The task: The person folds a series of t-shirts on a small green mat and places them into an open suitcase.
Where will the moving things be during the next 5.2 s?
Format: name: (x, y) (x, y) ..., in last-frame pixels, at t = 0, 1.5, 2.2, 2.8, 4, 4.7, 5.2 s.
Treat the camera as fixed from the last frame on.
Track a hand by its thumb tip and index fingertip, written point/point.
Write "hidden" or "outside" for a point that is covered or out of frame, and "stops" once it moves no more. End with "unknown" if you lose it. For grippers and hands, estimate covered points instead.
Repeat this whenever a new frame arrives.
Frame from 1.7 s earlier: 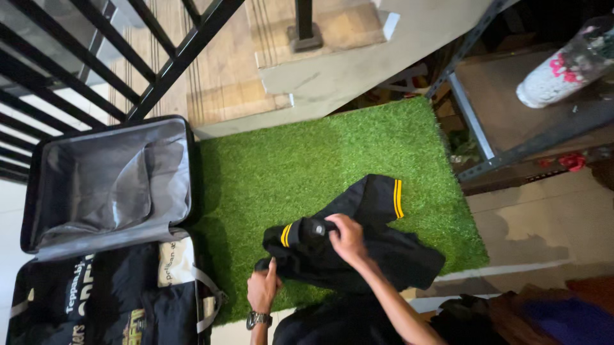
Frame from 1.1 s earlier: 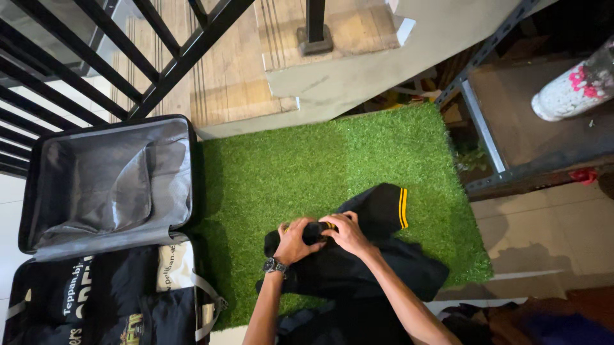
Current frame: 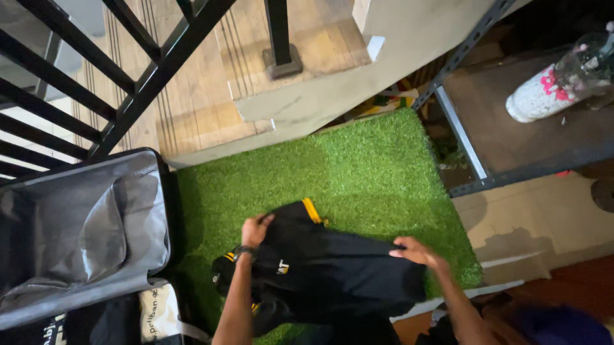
black polo shirt with yellow trim: (326, 273) (313, 224) (316, 222) (317, 222) (322, 230) (326, 234) (325, 237)
left hand: (272, 215)/(268, 213) (222, 276)/(223, 272) (222, 282)/(226, 281) (243, 306)/(246, 313) (247, 337)/(239, 338) (249, 332)/(234, 328) (239, 292)/(231, 296)
right hand: (388, 246)/(392, 238) (396, 217)/(410, 206) (414, 238)/(424, 239) (418, 243)/(428, 245) (429, 256)/(439, 251) (428, 252)/(435, 244) (417, 230)/(426, 229)

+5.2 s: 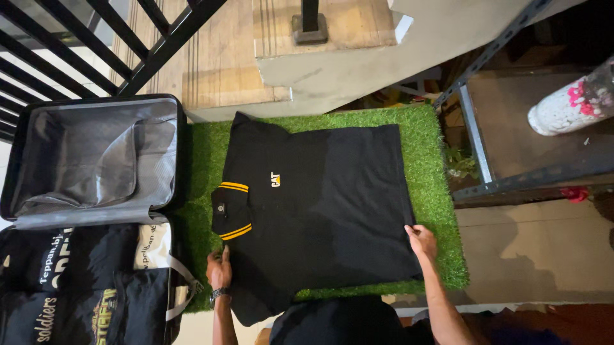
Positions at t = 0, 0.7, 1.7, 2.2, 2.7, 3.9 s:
black polo shirt with yellow trim: (317, 211) (317, 205) (320, 205) (317, 196) (313, 195) (309, 195)
left hand: (226, 246)/(218, 249) (221, 214)/(220, 211) (242, 138)/(233, 143) (235, 138)/(224, 135) (253, 160)/(243, 147) (277, 164)/(272, 151)
right hand: (405, 221)/(415, 222) (398, 187)/(408, 189) (388, 130)/(400, 132) (381, 126)/(392, 115) (361, 155)/(368, 139) (322, 165)/(329, 145)

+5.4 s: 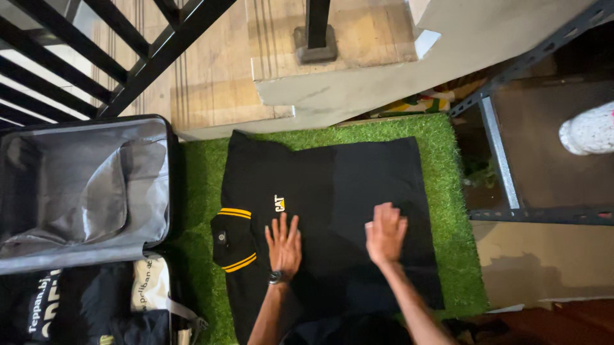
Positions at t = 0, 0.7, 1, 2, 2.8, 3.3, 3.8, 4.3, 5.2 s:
black polo shirt with yellow trim: (326, 230) (324, 232) (329, 231) (326, 228) (327, 232) (328, 235) (323, 243) (318, 241) (317, 240)
left hand: (298, 233)/(293, 216) (277, 266)/(268, 249) (304, 271)/(298, 253) (228, 309)/(227, 314) (250, 339)/(247, 335) (240, 337)/(237, 329) (224, 312)/(220, 302) (212, 256)/(207, 255) (222, 265)/(214, 261)
right hand: (369, 226)/(379, 207) (421, 245)/(437, 229) (358, 270)/(366, 248) (434, 283)/(443, 286) (439, 291)/(450, 283) (431, 300)/(436, 290) (356, 278)/(358, 269) (251, 263)/(242, 252) (235, 257)/(231, 253)

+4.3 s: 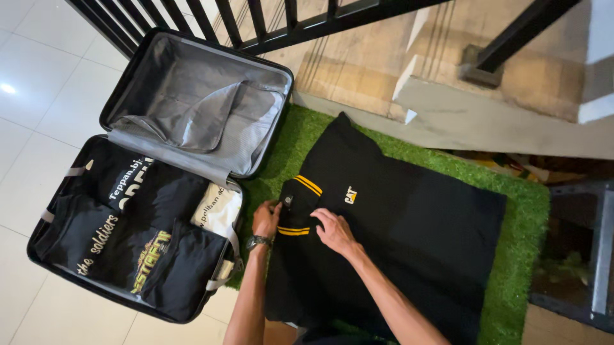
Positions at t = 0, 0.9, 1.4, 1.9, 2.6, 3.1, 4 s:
black polo shirt with yellow trim: (379, 240) (381, 238) (380, 237) (382, 236) (388, 240) (387, 238) (396, 225)
left hand: (279, 204)/(274, 202) (289, 216)/(282, 210) (304, 195)/(303, 178) (317, 249)/(315, 231) (277, 276)/(266, 262) (280, 290)/(279, 277) (289, 248)/(288, 246)
right hand: (317, 227)/(313, 214) (303, 215)/(301, 210) (308, 218)/(311, 200) (354, 265)/(360, 244) (452, 344)/(468, 328) outside/(464, 339) (493, 330)/(496, 320)

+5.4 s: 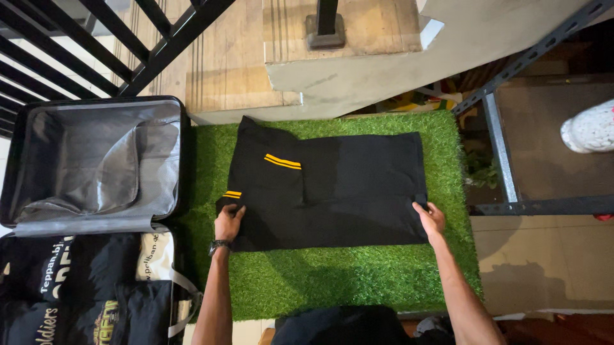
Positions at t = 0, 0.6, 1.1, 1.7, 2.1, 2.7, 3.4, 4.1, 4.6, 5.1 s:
left hand: (244, 207)/(234, 205) (243, 201)/(237, 200) (242, 204)/(235, 198) (233, 243)/(228, 231) (250, 226)/(240, 215) (304, 199)/(305, 197) (307, 195)/(306, 196) (334, 226)/(331, 207) (323, 227)/(321, 209) (279, 234)/(265, 220)
right hand: (412, 201)/(419, 202) (418, 199)/(423, 198) (416, 201)/(427, 200) (421, 239)/(432, 223) (424, 230)/(437, 216) (416, 202)/(410, 195) (411, 197)/(411, 195) (347, 220)/(351, 202) (394, 215)/(406, 197) (355, 215)/(363, 196)

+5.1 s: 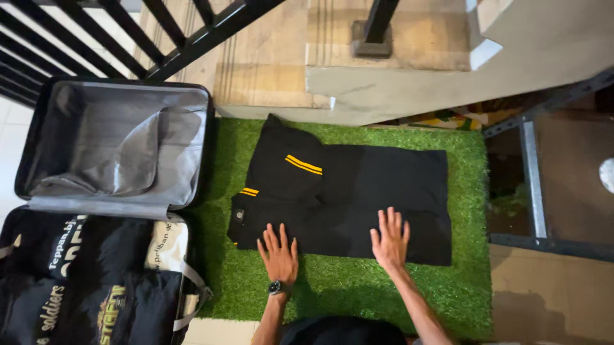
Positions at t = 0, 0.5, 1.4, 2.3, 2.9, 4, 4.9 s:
left hand: (295, 239)/(282, 222) (273, 213)/(270, 203) (282, 158)/(275, 157) (264, 198)/(264, 196) (263, 235)/(255, 223) (262, 234)/(251, 220) (289, 226)/(282, 208)
right hand: (374, 229)/(384, 210) (338, 201)/(341, 189) (317, 174)/(319, 174) (311, 207)/(313, 209) (308, 235)/(311, 235) (308, 234)/(321, 222) (311, 233)/(319, 212)

